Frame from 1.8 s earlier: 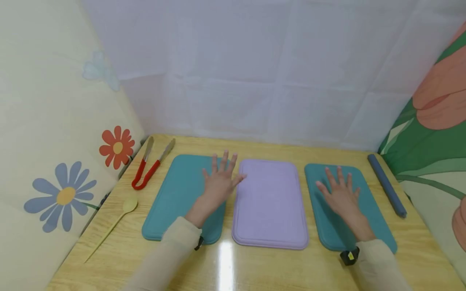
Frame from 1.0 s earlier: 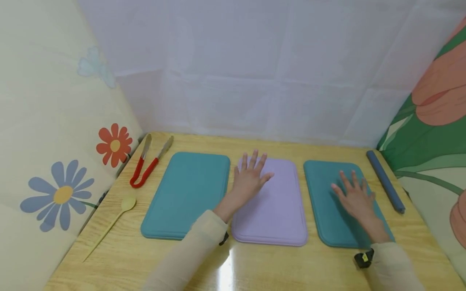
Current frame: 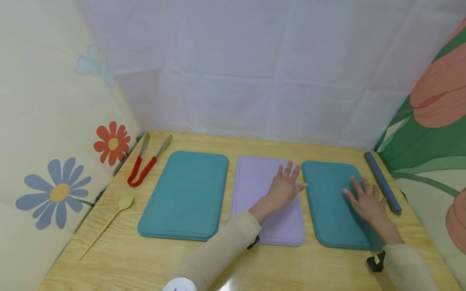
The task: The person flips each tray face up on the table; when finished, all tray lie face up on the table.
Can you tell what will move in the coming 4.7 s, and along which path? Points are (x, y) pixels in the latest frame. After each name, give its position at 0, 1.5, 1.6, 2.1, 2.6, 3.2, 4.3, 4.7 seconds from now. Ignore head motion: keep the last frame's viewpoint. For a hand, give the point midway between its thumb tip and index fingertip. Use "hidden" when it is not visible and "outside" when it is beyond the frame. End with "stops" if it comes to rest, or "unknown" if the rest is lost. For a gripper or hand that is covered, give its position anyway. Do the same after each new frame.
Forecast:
left hand: (286, 174) (302, 201) (303, 202) (304, 205) (306, 207) unknown
right hand: (331, 181) (339, 188) (339, 189) (337, 190) (338, 189) (348, 186) (357, 187) (358, 185)

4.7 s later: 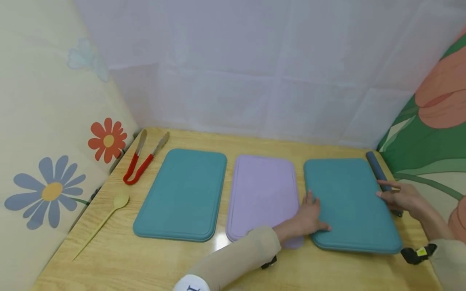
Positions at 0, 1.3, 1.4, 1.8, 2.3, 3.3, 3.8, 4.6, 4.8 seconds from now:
teal tray: (349, 204) (353, 194) (353, 193) (349, 188) (342, 181) (333, 174) (330, 171) (326, 167) (323, 165)
left hand: (307, 211) (311, 224) (312, 224) (315, 223) (318, 216) (334, 199) (333, 195) (327, 190) (320, 187)
right hand: (359, 186) (365, 166) (364, 165) (359, 158) (348, 149) (331, 141) (326, 139) (328, 144) (320, 163)

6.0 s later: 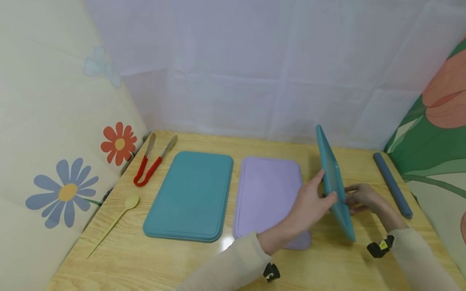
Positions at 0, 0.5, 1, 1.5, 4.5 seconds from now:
teal tray: (334, 179) (339, 187) (343, 194) (348, 202) (355, 209)
left hand: (313, 179) (313, 179) (310, 182) (308, 191) (302, 210)
right hand: (329, 195) (335, 198) (344, 200) (355, 203) unknown

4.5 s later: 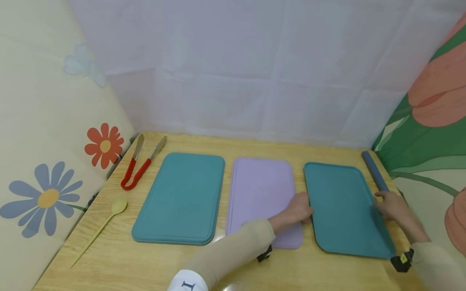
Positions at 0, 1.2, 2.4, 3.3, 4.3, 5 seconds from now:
left hand: (294, 209) (269, 183) (237, 179) (229, 188) stops

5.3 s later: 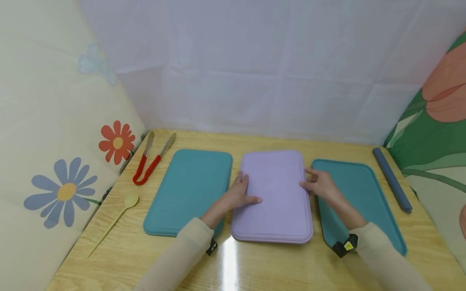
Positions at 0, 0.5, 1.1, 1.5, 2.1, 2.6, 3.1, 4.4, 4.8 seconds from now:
lavender tray: (272, 195) (272, 195) (275, 196) (276, 196) (278, 195) (280, 194) (281, 193) (275, 178) (273, 174)
left hand: (238, 185) (237, 185) (238, 186) (240, 193) (244, 210) (243, 222) (244, 227) (248, 214) (253, 208)
right hand: (286, 175) (288, 174) (289, 171) (290, 170) (291, 166) (291, 163) (291, 162) (278, 144) (272, 142)

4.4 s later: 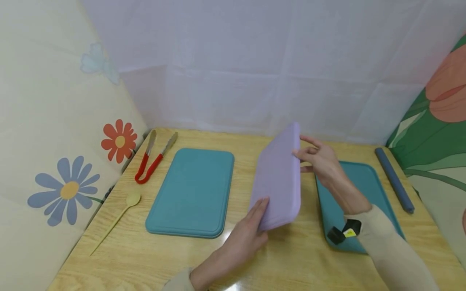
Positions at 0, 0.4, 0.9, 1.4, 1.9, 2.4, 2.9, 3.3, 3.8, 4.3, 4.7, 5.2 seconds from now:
lavender tray: (277, 178) (275, 174) (273, 173) (273, 171) (270, 168) (269, 170) (264, 173) (261, 176) (263, 184) (267, 185) (271, 186) (272, 188)
left hand: (250, 213) (255, 207) (266, 200) (266, 200) (257, 195) (250, 189) (241, 183) (233, 181) (225, 170) (223, 176) (224, 181) (221, 190)
right hand: (280, 144) (275, 141) (273, 139) (271, 137) (263, 170) (257, 177) (260, 186) (262, 189) (269, 189) (280, 185) (286, 181) (288, 180)

